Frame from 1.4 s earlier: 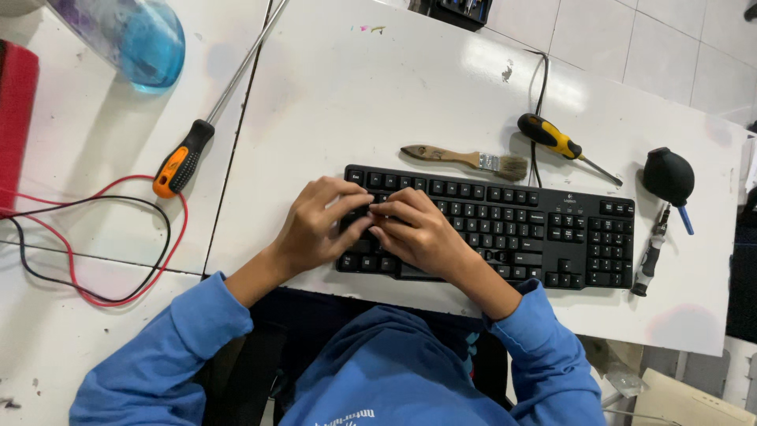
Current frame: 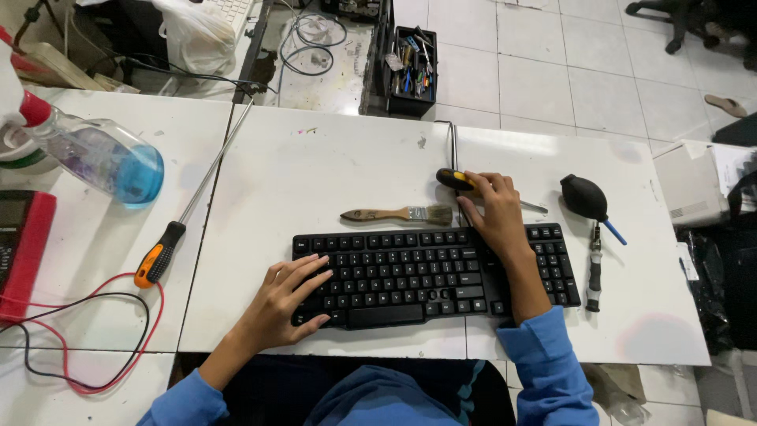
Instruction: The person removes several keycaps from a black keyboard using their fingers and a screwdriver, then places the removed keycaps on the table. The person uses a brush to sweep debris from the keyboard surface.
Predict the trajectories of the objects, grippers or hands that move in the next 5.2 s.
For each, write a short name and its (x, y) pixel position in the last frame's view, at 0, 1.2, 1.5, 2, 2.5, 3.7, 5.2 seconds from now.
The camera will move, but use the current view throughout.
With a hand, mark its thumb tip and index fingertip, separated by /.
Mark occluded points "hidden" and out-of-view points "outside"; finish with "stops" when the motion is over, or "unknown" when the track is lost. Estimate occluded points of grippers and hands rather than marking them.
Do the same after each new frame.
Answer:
yellow and black screwdriver: (481, 188) (477, 341) (398, 363) (359, 374) (369, 371) (402, 348) (416, 367)
left hand: (328, 316)/(330, 274) (329, 324)/(329, 283) (331, 327)/(332, 284) (329, 321)/(331, 276) (328, 318)/(327, 276) (377, 335)/(380, 289) (388, 335)/(398, 276)
right hand: (462, 199)/(466, 172) (496, 348)/(469, 317) (380, 358)/(383, 338) (346, 370)/(350, 359) (365, 369)/(362, 358) (398, 346)/(389, 341) (409, 357)/(401, 352)

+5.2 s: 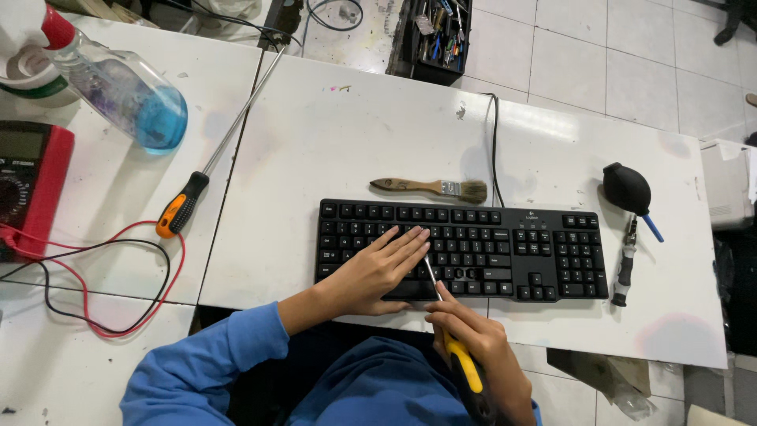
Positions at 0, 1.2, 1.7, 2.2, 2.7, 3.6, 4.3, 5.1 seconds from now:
yellow and black screwdriver: (453, 341) (454, 351) (470, 346) (455, 340) (467, 354) (491, 327) (514, 330) (492, 341)
left hand: (411, 306)/(429, 248) (413, 309)/(429, 248) (428, 308)/(447, 248) (426, 306)/(446, 248) (425, 309)/(444, 251) (440, 308)/(461, 251) stops
right hand: (436, 329)/(430, 324) (436, 329)/(431, 326) (452, 329)/(446, 328) (435, 331)/(433, 324) (445, 341)/(444, 342) (472, 305)/(468, 314) (497, 319)/(491, 318) (475, 325)/(467, 320)

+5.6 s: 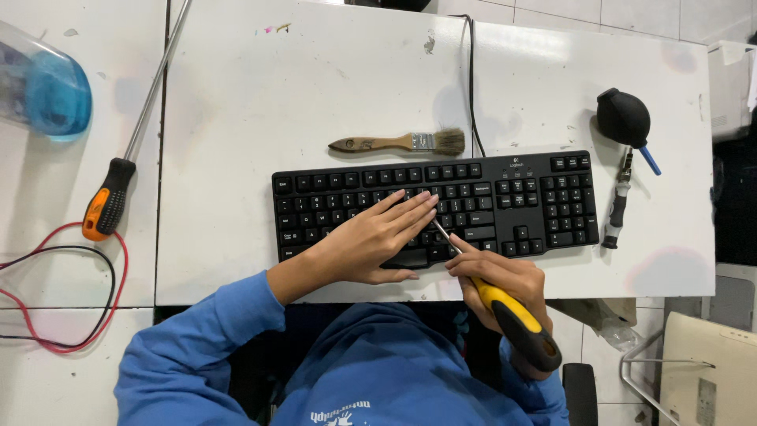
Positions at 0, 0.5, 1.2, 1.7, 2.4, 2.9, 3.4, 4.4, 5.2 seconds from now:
yellow and black screwdriver: (488, 291) (439, 316) (478, 286) (449, 311) (466, 324) (472, 312) (484, 296) (480, 320) (518, 265)
left hand: (418, 278)/(435, 215) (417, 276)/(436, 215) (421, 265)/(430, 206) (419, 264)/(434, 211) (419, 263)/(436, 211) (433, 260)/(449, 208) (433, 259)/(448, 208) (435, 259)/(449, 206) (440, 261)/(460, 206)
right hand: (462, 273)/(454, 278) (419, 293)/(416, 293) (453, 274)/(444, 272) (436, 291)/(426, 290) (446, 295)/(441, 297) (452, 292)/(452, 289) (461, 273)/(452, 279) (460, 296)/(455, 298) (482, 263)/(475, 263)

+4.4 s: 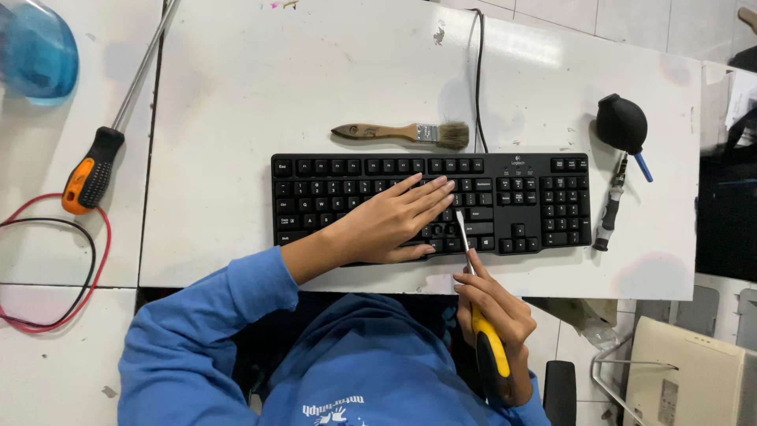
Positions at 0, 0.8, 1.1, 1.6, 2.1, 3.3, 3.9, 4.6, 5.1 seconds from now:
yellow and black screwdriver: (480, 312) (523, 258) (539, 217) (538, 248) (549, 275) (509, 275) (484, 303) (583, 314) (551, 135)
left hand: (434, 250)/(452, 198) (439, 253)/(463, 199) (440, 253)/(463, 199) (442, 253)/(462, 198) (441, 248)/(460, 206) (439, 252)/(444, 221) (450, 249)/(467, 198) (451, 249)/(474, 199) (407, 214)/(424, 171)
right hand: (461, 288)/(455, 290) (487, 255)/(480, 255) (498, 221)/(487, 221) (495, 239)/(493, 242) (509, 262)/(505, 265) (472, 265)/(466, 261) (463, 278)/(457, 279) (555, 286)/(546, 282) (534, 140)/(550, 124)

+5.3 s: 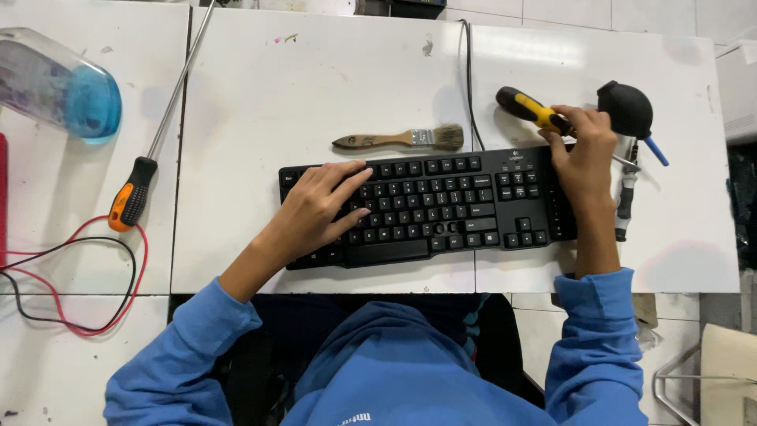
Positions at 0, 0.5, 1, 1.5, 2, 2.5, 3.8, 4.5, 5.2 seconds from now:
wooden-handled paintbrush: (399, 140) (399, 140) (399, 140) (399, 140) (399, 140) (399, 140) (399, 140) (399, 140) (405, 183)
bunch of black keycaps: hidden hidden hidden hidden hidden hidden (357, 189) (351, 180) (326, 169)
left hand: (365, 211)/(371, 170) (363, 218)/(366, 176) (389, 211)/(390, 193) (385, 202)/(393, 191) (370, 202)/(380, 196) (355, 191)/(366, 189) (352, 163)/(362, 181) (346, 140)/(355, 158) (309, 125)/(317, 161)
right hand: (543, 133)/(554, 109) (545, 132)/(550, 108) (410, 218)/(407, 188) (400, 209)/(389, 205) (392, 220)/(394, 210) (412, 204)/(415, 207) (461, 132)/(464, 175) (400, 108)/(376, 113) (401, 197)/(396, 191)

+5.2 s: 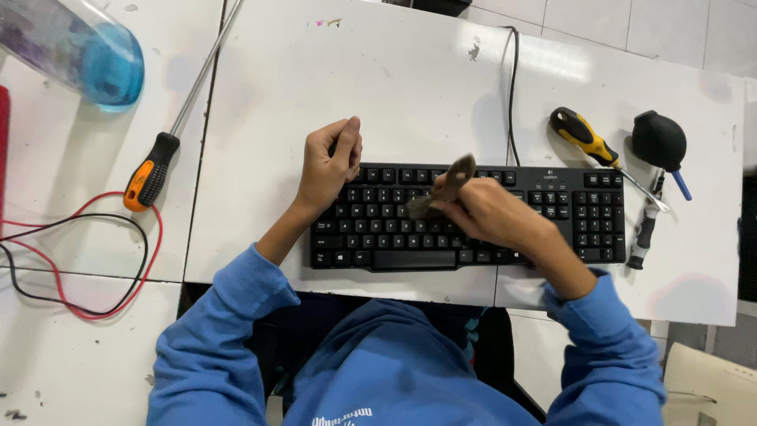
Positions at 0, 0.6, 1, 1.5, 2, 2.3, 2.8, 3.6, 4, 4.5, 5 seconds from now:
wooden-handled paintbrush: (442, 189) (463, 197) (449, 201) (456, 140) (425, 136) stops
bunch of black keycaps: (367, 167) (345, 155) (348, 154) (377, 158) (401, 175) (398, 178) (397, 174) (399, 180) (399, 175) (376, 147) (353, 118)
left hand: (357, 119)/(358, 158) (354, 120)/(359, 157) (349, 117)/(361, 152) (364, 114)/(408, 117) (380, 127)/(432, 141) (388, 128)/(439, 145) (351, 115)/(433, 132) (354, 121)/(444, 138) (404, 139)/(437, 144) (378, 110)/(379, 105) (343, 113)/(338, 95)
right hand: (440, 205)/(436, 197) (445, 213)/(445, 210) (414, 211)/(408, 208) (472, 140)/(464, 129) (417, 175)/(406, 147) (428, 165)/(409, 166) (408, 204)/(405, 167) (418, 183)/(410, 177) (422, 186)/(424, 149) (420, 164)/(410, 154) (432, 149)/(437, 157)

